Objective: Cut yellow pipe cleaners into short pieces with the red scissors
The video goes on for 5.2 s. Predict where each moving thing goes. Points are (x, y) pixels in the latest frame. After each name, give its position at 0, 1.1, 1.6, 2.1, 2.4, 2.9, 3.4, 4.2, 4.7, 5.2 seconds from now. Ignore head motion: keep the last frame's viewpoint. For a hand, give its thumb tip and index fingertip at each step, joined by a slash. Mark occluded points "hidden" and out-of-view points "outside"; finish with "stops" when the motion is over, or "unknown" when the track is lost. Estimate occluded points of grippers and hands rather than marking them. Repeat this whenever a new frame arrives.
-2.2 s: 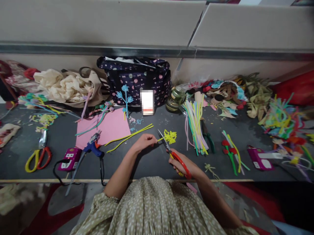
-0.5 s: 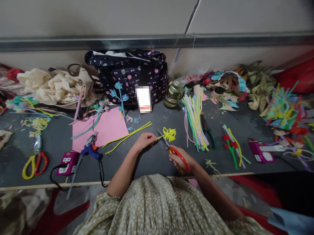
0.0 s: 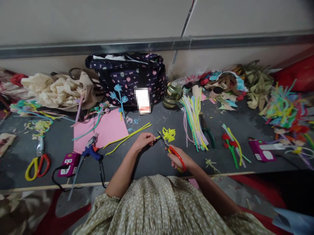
red and yellow handled scissors: (172, 151) (171, 154) (171, 154) (170, 154) (170, 154) (171, 153) (169, 153) (186, 141) (188, 144) (185, 148)
left hand: (157, 139)/(155, 141) (157, 138)/(155, 140) (157, 138)/(155, 140) (158, 139)/(156, 140) (158, 139)/(156, 141) (158, 138)/(156, 142) (159, 138)/(156, 141) (157, 138)/(159, 133) (167, 136)/(169, 129) (141, 133)/(141, 131)
right hand: (167, 155)/(165, 150) (167, 157)/(164, 153) (167, 157)/(164, 153) (167, 157)/(164, 153) (167, 157)/(164, 153) (166, 157)/(164, 152) (167, 157)/(164, 152) (182, 143)/(177, 135) (184, 148)/(180, 137) (181, 152)/(177, 141)

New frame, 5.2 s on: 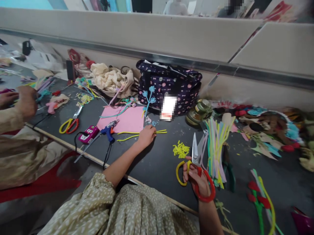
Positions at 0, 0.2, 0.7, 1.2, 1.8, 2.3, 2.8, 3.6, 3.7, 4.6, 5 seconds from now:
red and yellow handled scissors: (195, 169) (194, 169) (191, 166) (191, 165) (190, 165) (190, 166) (190, 165) (189, 163) stops
long yellow pipe cleaner: (139, 133) (139, 133) (140, 136) (144, 143) stops
long yellow pipe cleaner with bent end: (138, 136) (138, 136) (139, 139) (142, 144) stops
left hand: (155, 135)/(155, 133) (154, 134)/(154, 135) (156, 136)/(156, 137) (156, 140)/(156, 139) (149, 119)/(149, 119) (156, 124)/(157, 122) (159, 122)/(159, 121) (157, 120)/(157, 121) (158, 121)/(158, 120) (153, 115)/(154, 113) (150, 134)/(149, 133)
right hand: (190, 171)/(189, 158) (189, 170)/(188, 158) (187, 167)/(186, 155) (186, 166)/(185, 154) (186, 167)/(184, 155) (185, 167)/(182, 157) (185, 166)/(182, 155) stops

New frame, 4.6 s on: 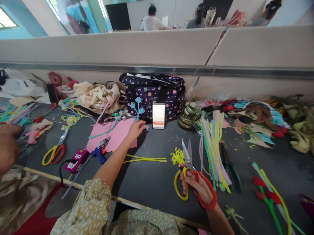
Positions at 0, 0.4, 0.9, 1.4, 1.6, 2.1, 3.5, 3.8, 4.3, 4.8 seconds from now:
red and yellow handled scissors: (191, 172) (190, 171) (191, 171) (190, 172) (191, 172) (190, 171) (186, 174) (183, 177) stops
long yellow pipe cleaner: (140, 157) (140, 157) (140, 157) (140, 157) (140, 157) (139, 156) (145, 138) (147, 143) (147, 145) (144, 152)
left hand: (145, 126)/(146, 124) (145, 146)/(144, 145) (142, 130)/(143, 131) (147, 127)/(148, 126) (144, 129)/(145, 128) (151, 160)/(150, 159) (158, 138)/(158, 139) (163, 143)/(163, 145) (159, 146)/(160, 147) (152, 135)/(153, 137)
right hand: (186, 177)/(182, 163) (186, 177)/(182, 163) (186, 177)/(182, 163) (186, 177)/(181, 164) (186, 177)/(181, 164) (186, 176)/(181, 164) (183, 174)/(178, 167) (178, 173)/(177, 169) (177, 174)/(175, 171) (177, 173)/(176, 169)

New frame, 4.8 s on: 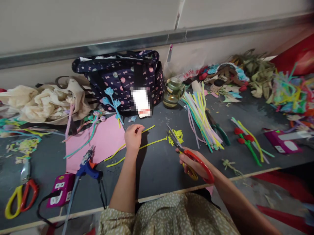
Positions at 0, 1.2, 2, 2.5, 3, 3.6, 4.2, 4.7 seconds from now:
red and yellow handled scissors: (186, 156) (185, 158) (182, 156) (182, 156) (182, 156) (181, 156) (178, 155) (184, 150)
long yellow pipe cleaner: (139, 148) (143, 151) (143, 156) (142, 154) (142, 154) (138, 154) (134, 161) (134, 161)
left hand: (142, 127)/(143, 128) (160, 139)/(160, 139) (161, 141)/(162, 143) (160, 141)/(162, 143) (160, 141)/(161, 142) (159, 142)/(161, 143) (158, 142)/(159, 145) (161, 139)/(160, 141)
right hand: (180, 154)/(176, 150) (177, 157)/(174, 158) (174, 156)/(172, 152) (174, 156)/(172, 152) (174, 156)/(172, 153) (173, 155)/(172, 155) (170, 155)/(173, 157) (179, 152)/(174, 146)

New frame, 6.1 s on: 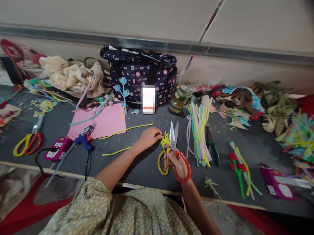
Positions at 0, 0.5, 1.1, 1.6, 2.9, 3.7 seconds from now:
red and yellow handled scissors: (173, 155) (172, 161) (169, 170) (168, 168) hidden (170, 166)
long yellow pipe cleaner: (130, 148) (124, 146) (117, 168) (113, 163) (120, 132) (111, 146)
left hand: (162, 137)/(161, 137) (150, 143)/(148, 143) (153, 143)/(153, 144) (154, 145)/(154, 146) (150, 142)/(150, 145) (149, 140)/(149, 141)
right hand: (170, 153)/(167, 145) (169, 158)/(165, 154) (163, 167)/(161, 166) (161, 165)/(161, 168) unknown

